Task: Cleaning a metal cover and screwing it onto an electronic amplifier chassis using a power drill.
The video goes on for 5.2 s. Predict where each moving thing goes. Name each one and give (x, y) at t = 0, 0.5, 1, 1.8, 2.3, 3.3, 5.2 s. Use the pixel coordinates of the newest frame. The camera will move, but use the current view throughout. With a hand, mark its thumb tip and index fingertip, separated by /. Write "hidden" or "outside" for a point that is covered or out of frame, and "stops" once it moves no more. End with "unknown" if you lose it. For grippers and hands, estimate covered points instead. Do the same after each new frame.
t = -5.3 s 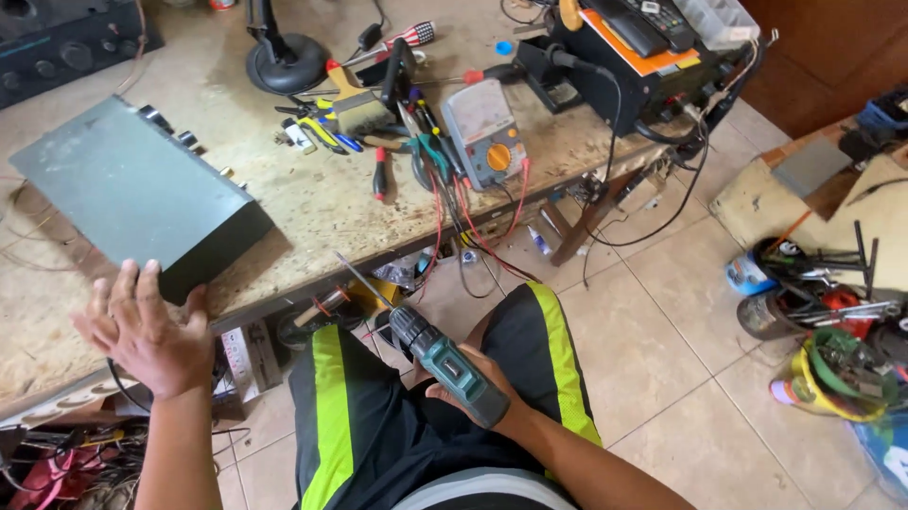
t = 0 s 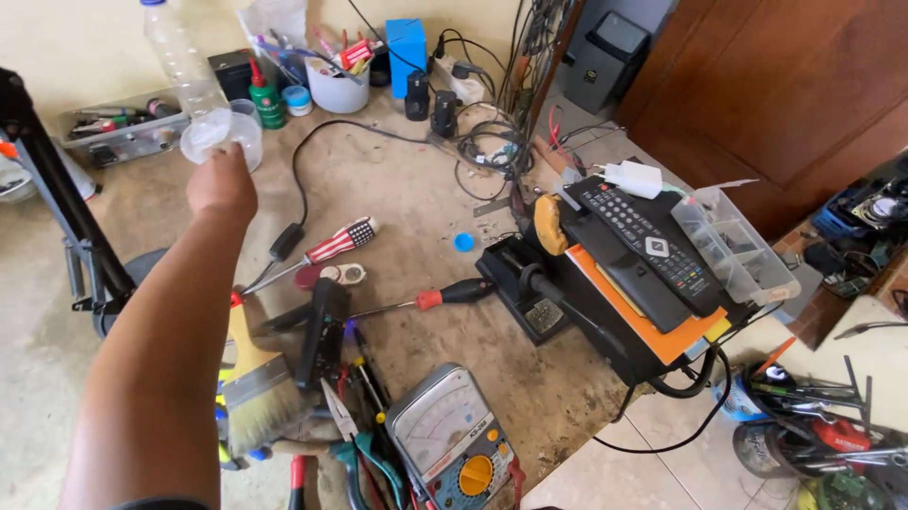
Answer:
clear round plastic tub of small parts: (223, 139) (255, 168) outside outside outside outside hidden
left hand: (236, 184)/(233, 157) (239, 203)/(248, 198) outside/(134, 505) outside outside outside unknown

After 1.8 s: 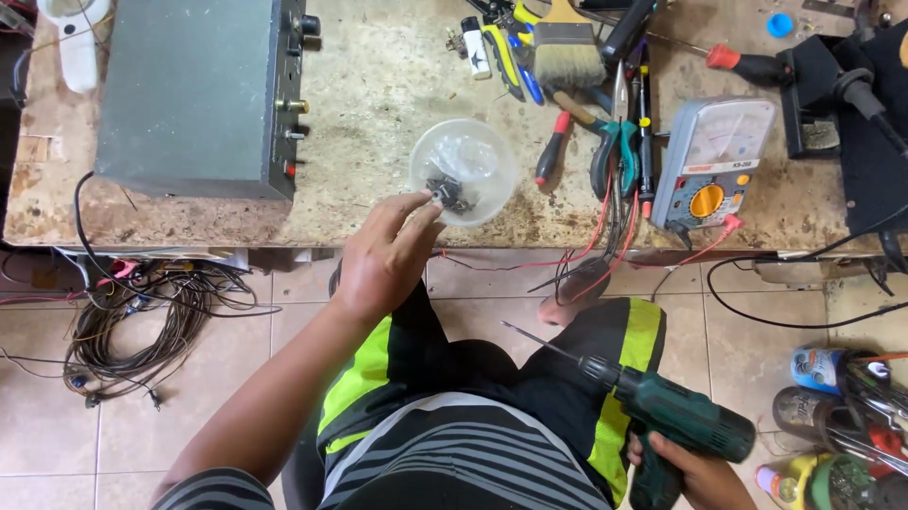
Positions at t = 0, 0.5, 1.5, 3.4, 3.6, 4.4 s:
green cordless drill: (674, 414) (691, 412) (749, 406) (739, 463) (744, 479) outside
clear round plastic tub of small parts: (463, 171) (456, 181) (458, 176) hidden hidden (766, 7)

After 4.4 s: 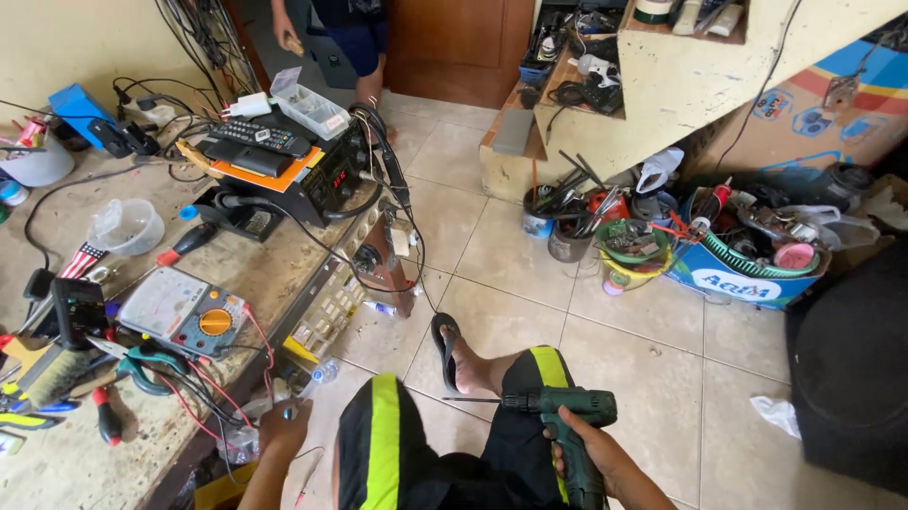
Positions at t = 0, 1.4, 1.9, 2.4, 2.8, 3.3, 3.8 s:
green cordless drill: (570, 407) hidden hidden (651, 329) (635, 377) (632, 336) (505, 316)
clump of metal screws: hidden hidden (611, 229) (615, 211) (567, 263) (359, 291) (180, 390)
left hand: (311, 399)/(296, 402) (626, 242)/(628, 217) (609, 229)/(607, 222) (613, 206)/(611, 203) (561, 260)/(559, 255) (355, 296)/(349, 279) (179, 397)/(166, 376)

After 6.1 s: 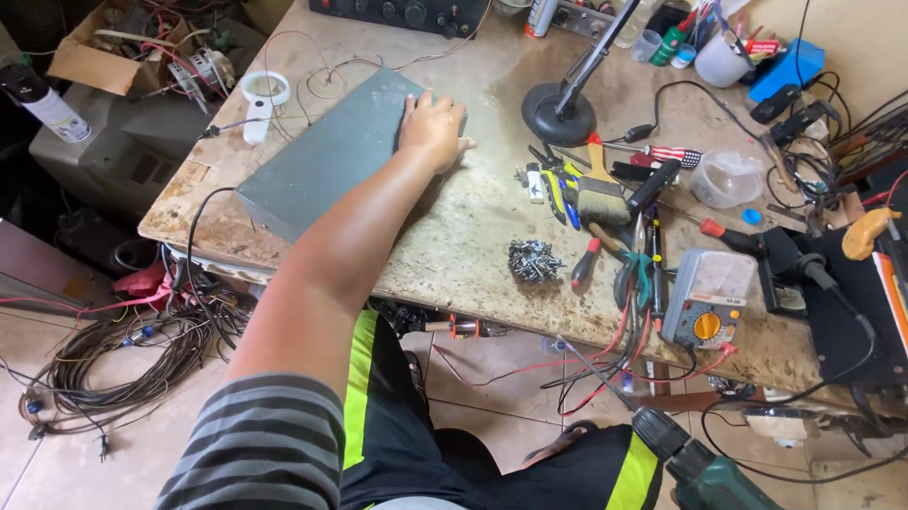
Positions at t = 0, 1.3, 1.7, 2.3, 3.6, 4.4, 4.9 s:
green cordless drill: hidden hidden hidden (728, 506) (720, 486) (702, 433) (720, 446)
grey metal amplifier: (338, 159) (327, 189) (300, 186) (308, 196) (316, 159) (304, 165) (304, 165)
left hand: (476, 141)/(458, 117) (457, 236)/(464, 211) (413, 247)/(432, 230) (319, 202)/(278, 167) (265, 112)/(244, 108) (518, 233)/(520, 223) (532, 258)/(530, 239)

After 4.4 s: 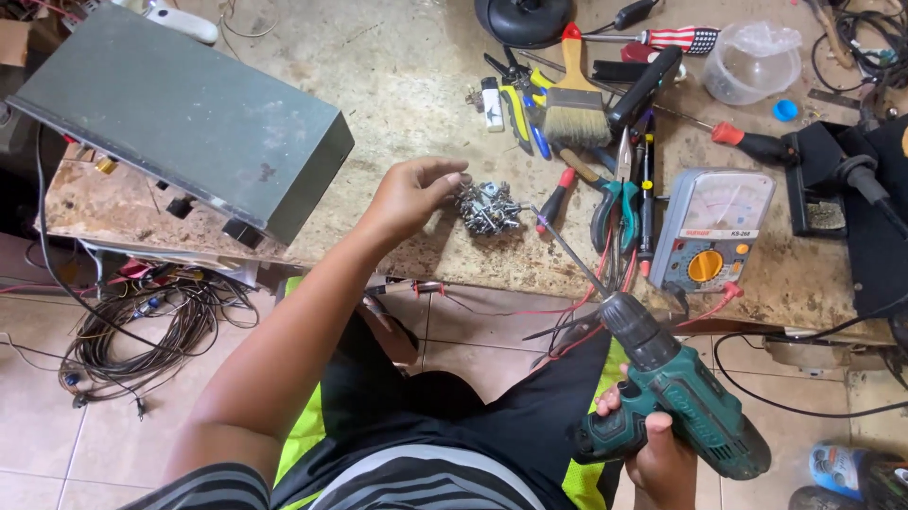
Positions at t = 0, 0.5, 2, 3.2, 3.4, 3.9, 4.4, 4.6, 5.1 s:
green cordless drill: (687, 399) (705, 417) (695, 422) (688, 423) (686, 422) (686, 422) (681, 420) stops
left hand: (461, 181)/(466, 165) (474, 213)/(474, 188) (505, 250)/(500, 182) (475, 237)/(474, 159) (464, 235)/(466, 156) (485, 222)/(471, 154) (481, 209)/(491, 166) (492, 212)/(486, 165) (453, 182)/(456, 169)
right hand: (661, 414)/(627, 368) (672, 435)/(636, 383) (662, 425)/(635, 387) (654, 430)/(629, 390) (651, 429)/(631, 387) (653, 427)/(627, 387) stops

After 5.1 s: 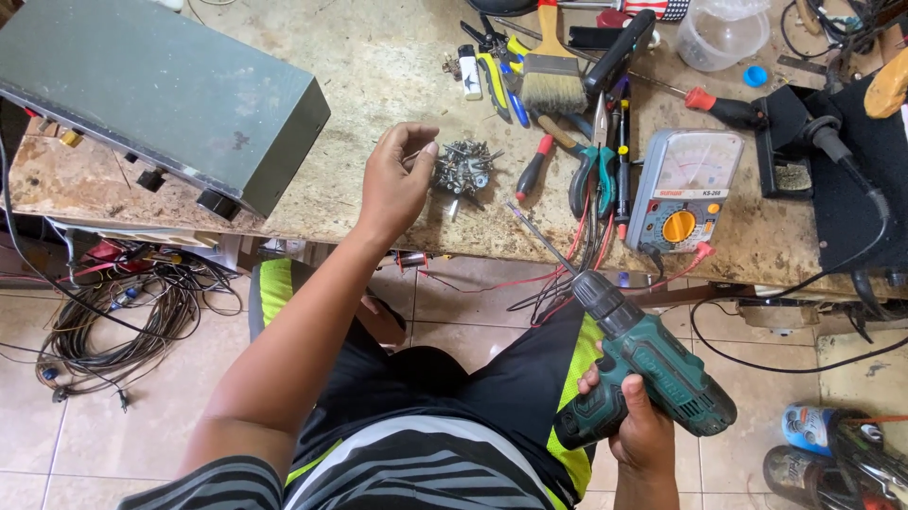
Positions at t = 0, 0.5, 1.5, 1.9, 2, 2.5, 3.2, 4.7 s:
green cordless drill: (660, 368) (654, 367) (655, 368) (659, 365) (656, 364) (652, 364) (635, 356) (633, 350)
clump of metal screws: (463, 169) (463, 169) (470, 171) (465, 168) (465, 166) (441, 120) (437, 118) (460, 142)
left hand: (435, 148)/(437, 135) (456, 192)/(441, 166) (488, 205)/(466, 148) (476, 196)/(453, 144) (486, 188)/(454, 143) (449, 102)/(434, 111) (422, 86)/(423, 97) (451, 140)/(448, 145)
right hand: (630, 375)/(605, 345) (623, 375)/(601, 346) (628, 376)/(601, 345) (632, 374)/(604, 344) (630, 373)/(603, 344) (626, 372)/(615, 338) (614, 360)/(592, 346) (613, 358)/(588, 342)

